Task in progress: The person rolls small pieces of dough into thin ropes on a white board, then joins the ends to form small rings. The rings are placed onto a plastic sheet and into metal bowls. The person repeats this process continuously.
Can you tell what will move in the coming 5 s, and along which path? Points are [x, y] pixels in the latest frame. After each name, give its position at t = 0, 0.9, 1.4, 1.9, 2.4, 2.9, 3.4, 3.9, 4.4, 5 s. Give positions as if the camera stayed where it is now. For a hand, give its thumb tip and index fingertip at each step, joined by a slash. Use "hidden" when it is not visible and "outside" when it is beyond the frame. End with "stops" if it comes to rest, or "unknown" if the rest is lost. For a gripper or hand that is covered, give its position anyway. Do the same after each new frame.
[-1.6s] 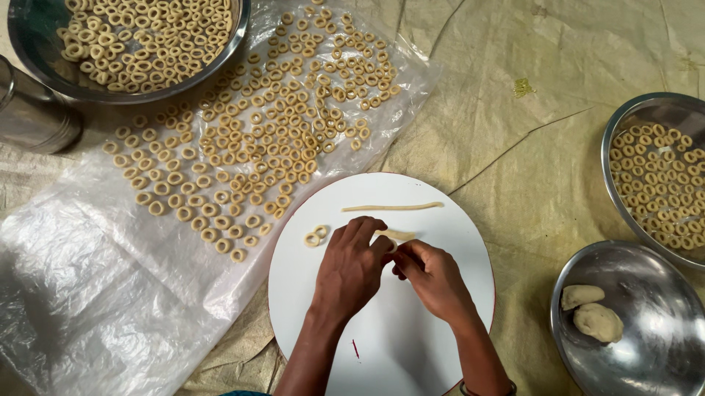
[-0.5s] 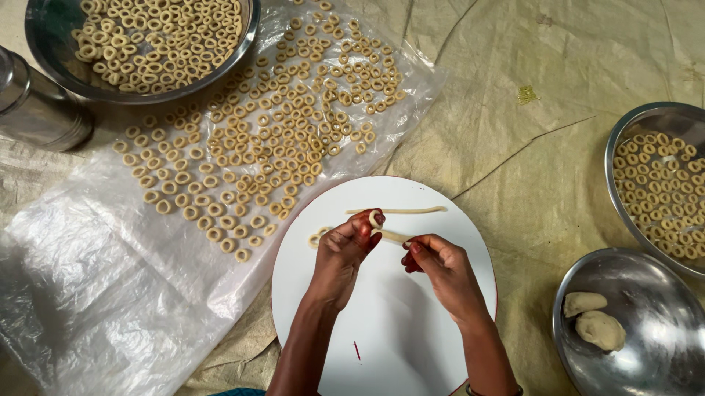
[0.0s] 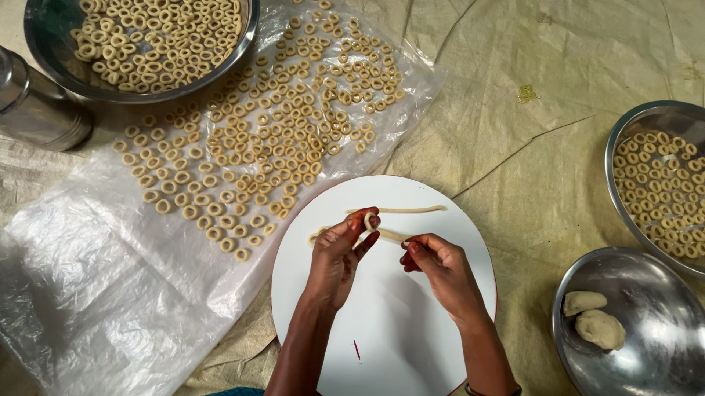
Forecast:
small dough piece: [397, 236] [410, 237] [400, 239] [400, 239] [399, 242] [401, 244] [411, 244] [409, 242] stops
small dough ring: [371, 222] hidden hidden hidden hidden [323, 267] stops
left hand: [360, 224]/[373, 223] [307, 255]/[308, 258] [303, 251]/[305, 255] [299, 252]/[305, 256] [299, 255]/[306, 257] [311, 242]/[314, 234] [396, 249]/[397, 234] [391, 242]/[391, 237] [396, 243]/[395, 238] [397, 244]/[398, 242]
right hand: [411, 246]/[402, 248] [417, 243]/[405, 234] [408, 246]/[402, 239] [407, 247]/[402, 242] [406, 249]/[403, 243] [408, 250]/[403, 242] [409, 252]/[411, 236] [406, 249]/[410, 235] stops

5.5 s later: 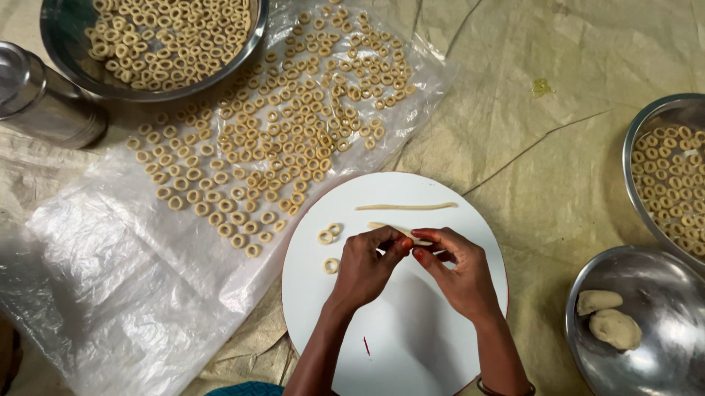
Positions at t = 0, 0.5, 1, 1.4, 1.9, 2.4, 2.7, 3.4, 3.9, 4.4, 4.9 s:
small dough piece: [420, 242] [414, 238] [496, 229] [436, 245] [433, 275] hidden hidden hidden hidden hidden hidden
left hand: [409, 242]/[404, 247] [412, 246]/[410, 239] [410, 227]/[414, 224] [381, 230]/[388, 225] [362, 254]/[367, 240] [341, 239]/[353, 229] [354, 230]/[367, 223] [356, 229]/[369, 226] [360, 229]/[372, 227] [365, 232]/[376, 228] [369, 231]/[381, 229]
right hand: [417, 250]/[415, 238] [419, 248]/[417, 234] [496, 241]/[503, 222] [444, 249]/[447, 237] [449, 270]/[448, 257] [426, 235]/[455, 206] [429, 236]/[458, 208] [442, 227]/[476, 201] [439, 228]/[471, 200] [433, 232]/[466, 202] [428, 239]/[457, 206]

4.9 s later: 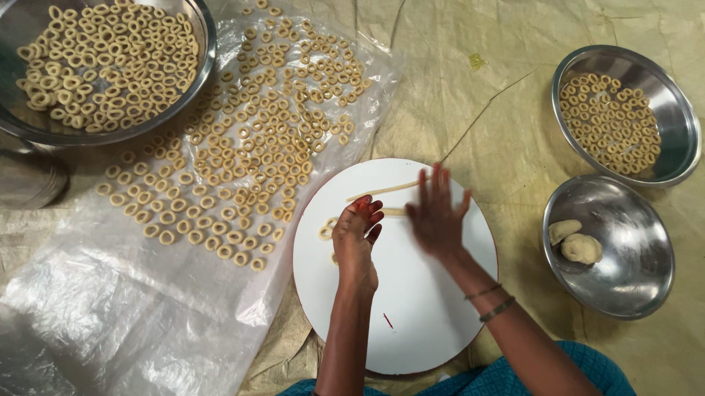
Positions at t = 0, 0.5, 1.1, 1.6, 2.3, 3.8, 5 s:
small dough piece: hidden hidden hidden [434, 229] [409, 230] [407, 220] [404, 217]
left hand: [363, 205]/[372, 202] [363, 205]/[370, 200] [363, 204]/[369, 201] [361, 204]/[368, 199] [405, 215]/[404, 211] [405, 222]/[410, 226] [406, 218]/[407, 226]
right hand: [406, 205]/[423, 171] [430, 181]/[447, 155] [426, 188]/[446, 157] [444, 193]/[450, 174] [425, 232]/[423, 224] [425, 224]/[420, 219] [420, 224]/[418, 214]

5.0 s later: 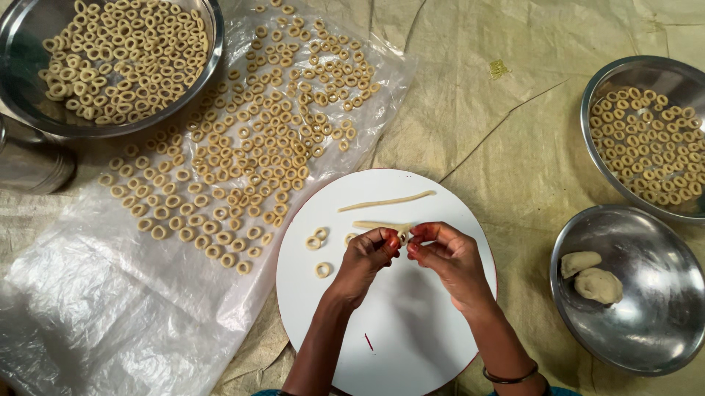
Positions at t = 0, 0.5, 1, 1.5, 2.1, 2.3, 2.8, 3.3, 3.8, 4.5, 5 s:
small dough piece: [403, 236] [402, 235] [404, 235] [401, 235] [398, 236] [400, 235] [402, 232] [395, 241] [316, 215] [316, 214] [303, 214]
small dough ring: [322, 233] [322, 233] [322, 233] [322, 233] [322, 233] [322, 233] [322, 233] [322, 233] [322, 233] [322, 233] [309, 245]
left hand: [398, 240]/[399, 248] [395, 241]/[400, 240] [397, 241]/[398, 238] [395, 240]/[399, 244] [393, 238]/[397, 244] [392, 239]/[396, 243] [388, 238]/[397, 235] [264, 205]/[271, 194] [227, 217]/[235, 198] [169, 251]/[164, 229] [1, 341]/[1, 321]
right hand: [413, 248]/[413, 236] [406, 244]/[408, 238] [412, 239]/[408, 232] [409, 238]/[406, 233] [412, 236]/[405, 230] [407, 238]/[402, 235] [412, 238]/[408, 233] [401, 245]/[404, 234] [330, 216]/[323, 206] [337, 225]/[335, 211] [325, 246]/[325, 239]

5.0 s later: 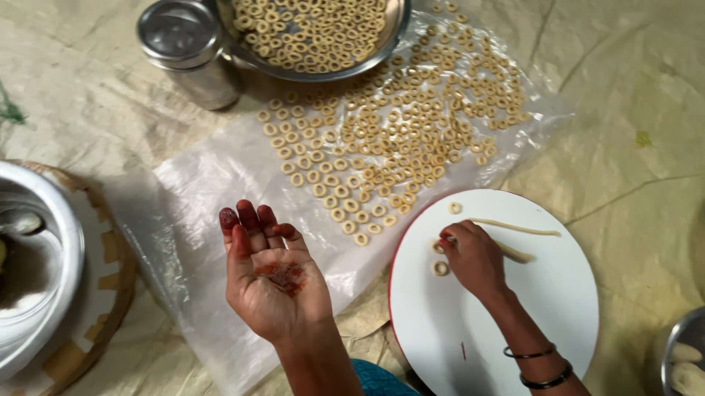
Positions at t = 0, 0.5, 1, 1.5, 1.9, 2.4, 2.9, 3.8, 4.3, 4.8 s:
small dough piece: [455, 208] [455, 208] [455, 208] [455, 208] [455, 208] [455, 208] [455, 208] [431, 213] [310, 222] [318, 226]
small dough ring: [449, 239] [315, 206] [291, 192] [298, 201] stops
small dough ring: [438, 246] [438, 246] [438, 246] [438, 246] [420, 237] [352, 216] [306, 210] stops
left hand: [233, 234]/[227, 217] [201, 245]/[196, 223] [210, 239]/[207, 216] [233, 231]/[231, 211] [237, 231]/[233, 215] [223, 240]/[219, 218] [227, 237]/[225, 216] [233, 236]/[231, 217] [225, 240]/[220, 220] [246, 231]/[244, 214]
right hand: [443, 244]/[445, 237] [319, 211]/[321, 204] [303, 189]/[298, 180] [420, 225]/[419, 215] [426, 237]/[428, 230] [350, 218]/[351, 210] [311, 204]/[310, 198] [432, 216]/[438, 209] [316, 223]/[315, 216] [420, 244]/[417, 232]

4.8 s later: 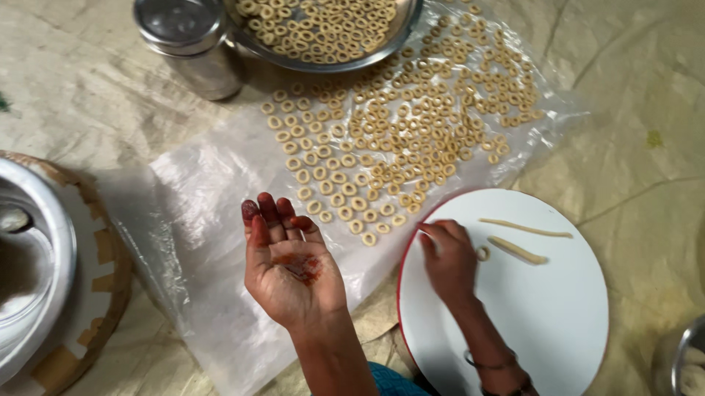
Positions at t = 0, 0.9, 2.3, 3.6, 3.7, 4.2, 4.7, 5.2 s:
long thin dough rope: [525, 229] [525, 229] [525, 229] [525, 229] [525, 229] [525, 229] [514, 232] [515, 279]
short thick dough rope: [517, 251] [517, 251] [517, 251] [514, 256] [514, 257] [460, 271] [458, 279] [458, 279]
small dough ring: [442, 269] [446, 276] [333, 235] stops
small dough ring: [483, 253] [483, 253] [484, 257] hidden hidden [357, 248] stops
left hand: [252, 224]/[249, 206] [249, 220]/[245, 201] [265, 219]/[264, 206] [329, 197]/[329, 179] [331, 194]/[334, 179] [382, 178]/[385, 170] [415, 181]/[420, 174] [420, 184]/[426, 177]
right hand: [423, 237]/[420, 225] [450, 275]/[447, 267] [480, 259]/[480, 251] [510, 266]/[520, 249] [509, 267]/[516, 252] [453, 285]/[459, 275] [533, 190]/[549, 166] [524, 280]/[538, 249]

